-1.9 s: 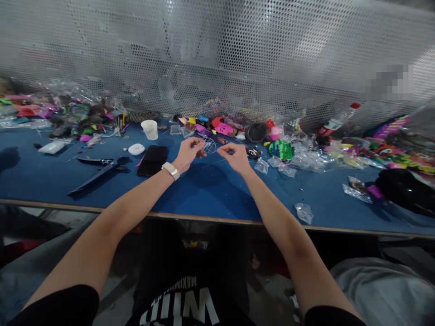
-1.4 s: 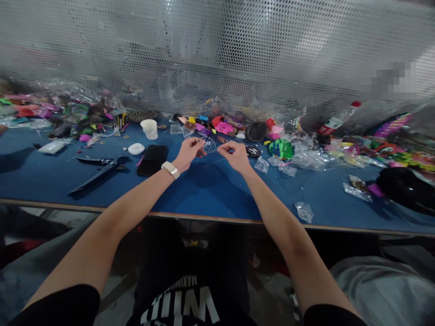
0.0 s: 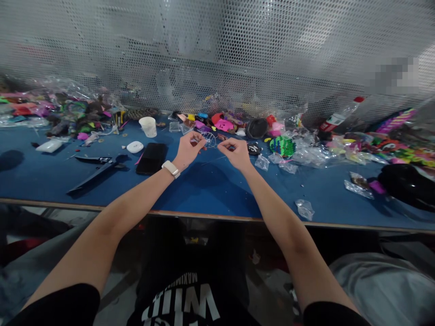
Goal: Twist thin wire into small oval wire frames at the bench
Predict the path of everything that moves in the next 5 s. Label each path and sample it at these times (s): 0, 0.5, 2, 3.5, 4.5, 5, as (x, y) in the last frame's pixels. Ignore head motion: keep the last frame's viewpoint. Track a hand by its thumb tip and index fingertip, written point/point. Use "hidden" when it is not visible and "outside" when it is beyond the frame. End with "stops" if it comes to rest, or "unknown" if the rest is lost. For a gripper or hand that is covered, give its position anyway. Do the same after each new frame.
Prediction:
thin silver oval wire frame: (209, 140) (209, 140) (212, 141) (213, 149) stops
left hand: (207, 139)/(201, 141) (207, 140)/(200, 141) (205, 137)/(206, 137) (215, 148)/(212, 150) (214, 149)/(210, 147) (214, 151)/(209, 145)

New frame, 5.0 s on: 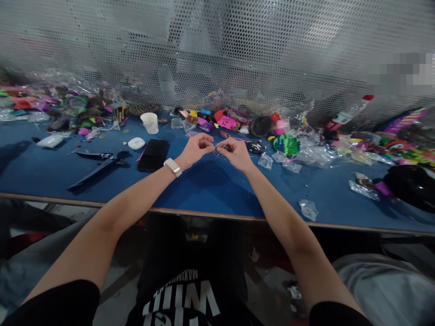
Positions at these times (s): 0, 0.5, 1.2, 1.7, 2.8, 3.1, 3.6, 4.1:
thin silver oval wire frame: (217, 149) (218, 151) (218, 151) (218, 149) (212, 138) (215, 139) (217, 143) (214, 140)
left hand: (216, 149)/(212, 143) (218, 147)/(211, 142) (218, 149)/(213, 143) (218, 146)/(212, 140) (208, 132)/(204, 130) (211, 135)/(207, 133) (213, 139)/(210, 136) (210, 135)/(206, 134)
right hand: (215, 149)/(215, 149) (215, 148)/(217, 150) (216, 149)/(218, 151) (214, 146)/(218, 149) (217, 145)/(220, 147) (219, 145)/(224, 144) (219, 150)/(219, 140) (220, 141)/(220, 144)

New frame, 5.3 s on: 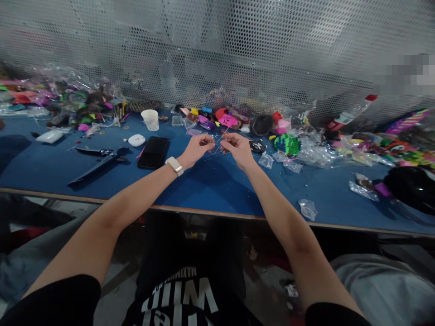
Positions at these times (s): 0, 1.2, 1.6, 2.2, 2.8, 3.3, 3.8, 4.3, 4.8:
left hand: (217, 145)/(213, 146) (215, 154)/(216, 149) (213, 154)/(215, 150) (215, 152)/(215, 151) (217, 150)/(215, 151) stops
right hand: (217, 140)/(221, 139) (216, 144)/(219, 142) (215, 144)/(219, 141) (215, 144)/(219, 142) (216, 143)/(221, 141) (224, 136)/(230, 136) (223, 137)/(229, 137) stops

